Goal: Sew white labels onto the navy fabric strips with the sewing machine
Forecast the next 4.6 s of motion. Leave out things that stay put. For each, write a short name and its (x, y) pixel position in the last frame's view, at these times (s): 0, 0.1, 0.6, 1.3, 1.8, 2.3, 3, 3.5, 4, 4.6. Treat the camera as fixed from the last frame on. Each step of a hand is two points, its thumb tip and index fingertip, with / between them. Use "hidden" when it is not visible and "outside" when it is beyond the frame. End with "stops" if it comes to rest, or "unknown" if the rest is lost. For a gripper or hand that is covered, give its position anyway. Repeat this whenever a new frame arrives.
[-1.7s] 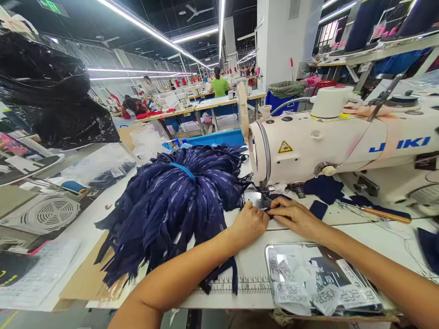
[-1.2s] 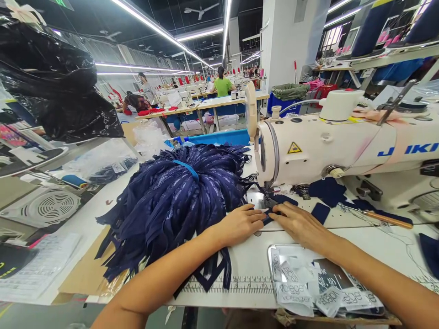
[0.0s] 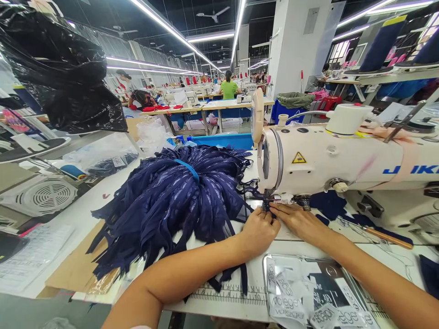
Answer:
navy fabric strip: (268, 210) (268, 210) (268, 207) (259, 210) (265, 204) (259, 208) (260, 207) stops
left hand: (274, 227)/(272, 225) (274, 226)/(273, 224) (273, 220)/(273, 217) (242, 207)/(253, 204) (265, 213)/(263, 214) (255, 222)/(253, 219) (255, 220)/(256, 216) (259, 221)/(267, 216) (256, 223)/(266, 213) (258, 215)/(254, 209)
right hand: (286, 217)/(269, 211) (285, 217)/(269, 210) (284, 213)/(269, 207) (277, 223)/(269, 214) (278, 218)/(268, 215) (279, 221)/(270, 219) (279, 221)/(270, 219) (277, 221)/(268, 214) (274, 222)/(267, 212) (276, 212)/(272, 204)

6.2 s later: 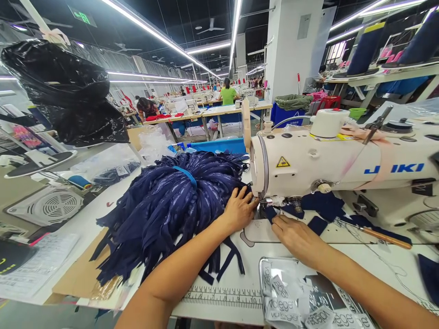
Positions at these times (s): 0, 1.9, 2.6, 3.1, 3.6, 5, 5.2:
tied bundle of navy fabric strips: (175, 205) (173, 196) (172, 204) (166, 244) (159, 207) (162, 211) (162, 211)
navy fabric strip: hidden hidden hidden hidden (242, 235) (263, 223) (259, 222)
left hand: (254, 210)/(258, 203) (208, 213)/(214, 213) (213, 232)/(210, 233) (255, 282)/(254, 281) (228, 225)/(236, 225) (267, 223)/(262, 227) (269, 226)/(264, 230)
right hand: (288, 232)/(279, 238) (280, 227)/(278, 229) (226, 221)/(222, 214) (208, 202)/(209, 195) (237, 203)/(232, 201) (334, 310)/(328, 315) (331, 292)/(332, 302)

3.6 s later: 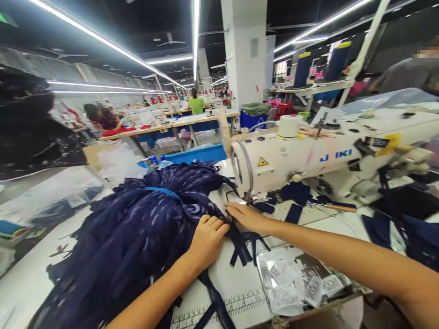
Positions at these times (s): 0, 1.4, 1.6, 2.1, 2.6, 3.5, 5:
tied bundle of navy fabric strips: (141, 233) (149, 236) stops
navy fabric strip: (237, 239) (254, 222) (251, 222) (246, 236) (245, 240) (244, 238) (258, 225)
white label: hidden hidden (315, 275) (245, 229) (248, 232) (252, 231) hidden
left hand: (222, 233)/(230, 231) (257, 221)/(253, 226) (260, 224)/(256, 228) (261, 231)/(254, 234) (256, 230)/(253, 234) (257, 235)/(257, 240) (256, 230)/(254, 230)
right hand: (227, 209)/(221, 208) (325, 281)/(322, 287) (320, 265)/(322, 275) (262, 229)/(254, 227) (270, 231)/(255, 229) (278, 226)/(273, 224) (261, 219)/(263, 227)

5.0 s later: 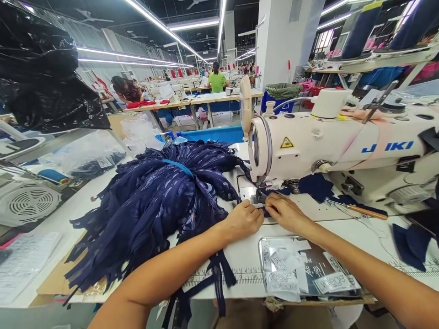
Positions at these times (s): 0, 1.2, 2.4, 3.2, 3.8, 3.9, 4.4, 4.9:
navy fabric strip: (264, 210) (261, 201) (261, 196) (256, 193) (254, 197) (253, 196) (256, 195) (256, 191)
left hand: (261, 215)/(259, 214) (262, 217)/(263, 216) (266, 207)/(266, 207) (251, 212)/(259, 205) (245, 198)/(248, 193) (243, 194)/(248, 190) (251, 211)/(260, 205) (248, 209)/(259, 202)
right hand: (268, 206)/(268, 213) (280, 206)/(263, 203) (277, 200)/(261, 196) (270, 211)/(261, 203) (273, 207)/(263, 205) (273, 208)/(263, 206) (273, 207)/(261, 204) (270, 207)/(261, 201)

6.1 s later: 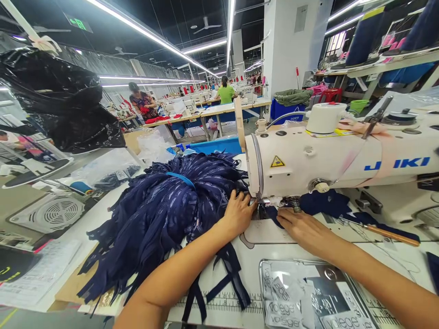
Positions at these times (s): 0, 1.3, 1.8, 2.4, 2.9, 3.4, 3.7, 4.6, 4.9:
navy fabric strip: hidden hidden (237, 250) (273, 231) (270, 229) (260, 234) (259, 227) (255, 232) (262, 214)
white label: hidden hidden hidden hidden hidden (317, 292) (282, 246) (264, 227) hidden
left hand: (251, 209)/(255, 205) (252, 204)/(253, 204) (231, 224)/(234, 223) (267, 229)/(278, 234) (274, 226)/(271, 231) (266, 234)/(268, 238) (272, 231)/(265, 234) (267, 231)/(262, 235) (257, 220)/(257, 226)
right hand: (293, 226)/(279, 225) (283, 221)/(273, 220) (292, 216)/(281, 212) (320, 263)/(323, 272) (342, 314)/(345, 324) (326, 299)/(333, 316) (289, 239)/(291, 245) (271, 224)/(271, 227) (312, 199)/(307, 198)

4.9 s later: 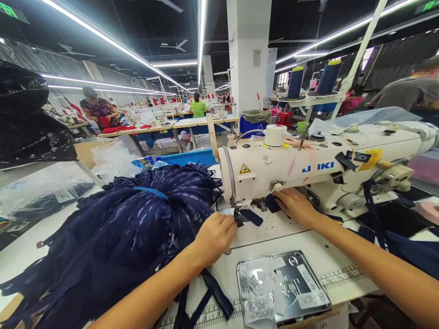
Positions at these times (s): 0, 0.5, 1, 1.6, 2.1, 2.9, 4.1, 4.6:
navy fabric strip: (237, 220) (241, 231) (238, 235) (240, 234) (241, 233) (238, 234) (239, 218) (239, 217)
small navy fabric tab: (272, 203) (276, 203) (253, 229) (245, 233) (242, 233) (240, 231) (242, 220) (244, 219)
left hand: (233, 226)/(233, 233) (239, 237)/(236, 240) (235, 240)/(232, 244) (234, 238)/(232, 244) (236, 238)/(236, 237) (233, 250)/(231, 250) (244, 230)/(244, 231) (237, 231)/(241, 229)
right hand: (276, 201)/(272, 201) (280, 195)/(277, 197) (252, 225)/(252, 223) (247, 227)/(248, 235) (243, 226)/(246, 236) (253, 237)/(241, 238) (257, 220)/(242, 218) (251, 223)/(242, 220)

